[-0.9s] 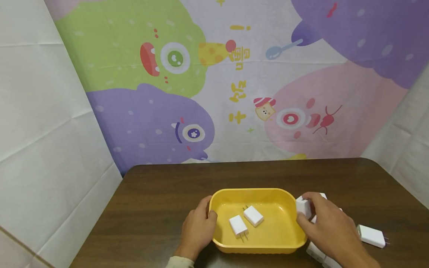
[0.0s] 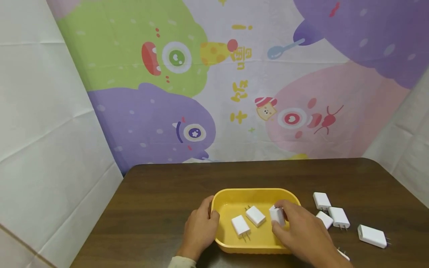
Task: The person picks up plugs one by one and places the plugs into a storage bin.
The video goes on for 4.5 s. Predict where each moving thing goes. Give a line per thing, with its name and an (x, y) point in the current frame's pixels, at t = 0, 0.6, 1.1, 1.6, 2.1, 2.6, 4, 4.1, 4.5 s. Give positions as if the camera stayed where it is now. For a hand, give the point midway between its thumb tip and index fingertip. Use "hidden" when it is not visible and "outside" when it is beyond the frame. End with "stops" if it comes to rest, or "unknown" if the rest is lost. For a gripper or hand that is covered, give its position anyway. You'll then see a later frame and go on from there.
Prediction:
white charger plug: (277, 215) (260, 220) (242, 221) (233, 222) (230, 225) (228, 226) (229, 234) stops
right hand: (269, 210) (252, 214) (236, 214) (227, 216) (223, 219) (222, 219) (231, 216) (232, 215) (242, 211)

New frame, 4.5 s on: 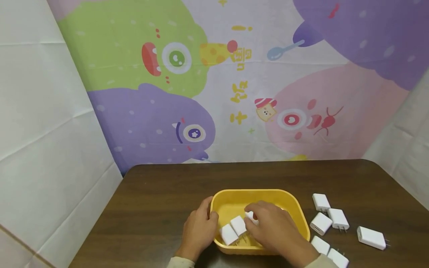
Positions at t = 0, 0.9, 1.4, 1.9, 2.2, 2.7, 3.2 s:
right hand: (241, 212) (267, 206) (280, 202) (293, 205) (302, 207) (313, 209) (327, 212)

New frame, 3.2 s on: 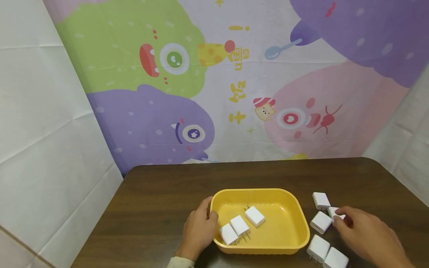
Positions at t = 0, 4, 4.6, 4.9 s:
right hand: (327, 211) (356, 232) (351, 229) (351, 228)

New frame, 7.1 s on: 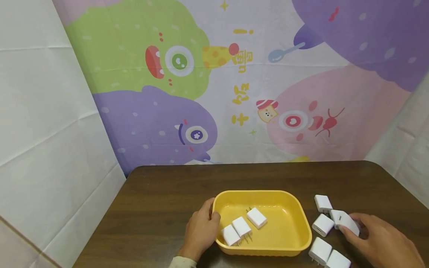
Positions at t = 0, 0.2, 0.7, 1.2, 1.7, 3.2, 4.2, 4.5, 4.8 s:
white charger plug: (347, 224) (343, 221) (335, 216) (327, 212) (315, 209) (293, 209) (274, 222) (272, 227) (268, 230)
right hand: (337, 222) (333, 218) (327, 212) (320, 209) (307, 207) (284, 205) (268, 219) (265, 225) (262, 228)

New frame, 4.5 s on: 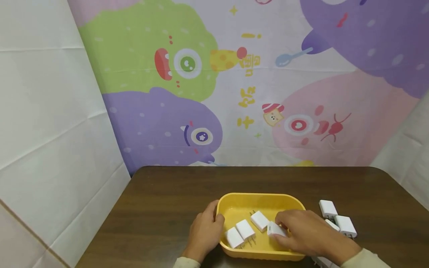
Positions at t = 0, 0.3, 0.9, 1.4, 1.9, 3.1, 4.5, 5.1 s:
white charger plug: (276, 230) (272, 233) (268, 235) (267, 233) (265, 238) stops
right hand: (270, 228) (266, 231) (261, 232) (260, 232) (261, 229) (277, 219) (309, 216) (322, 219)

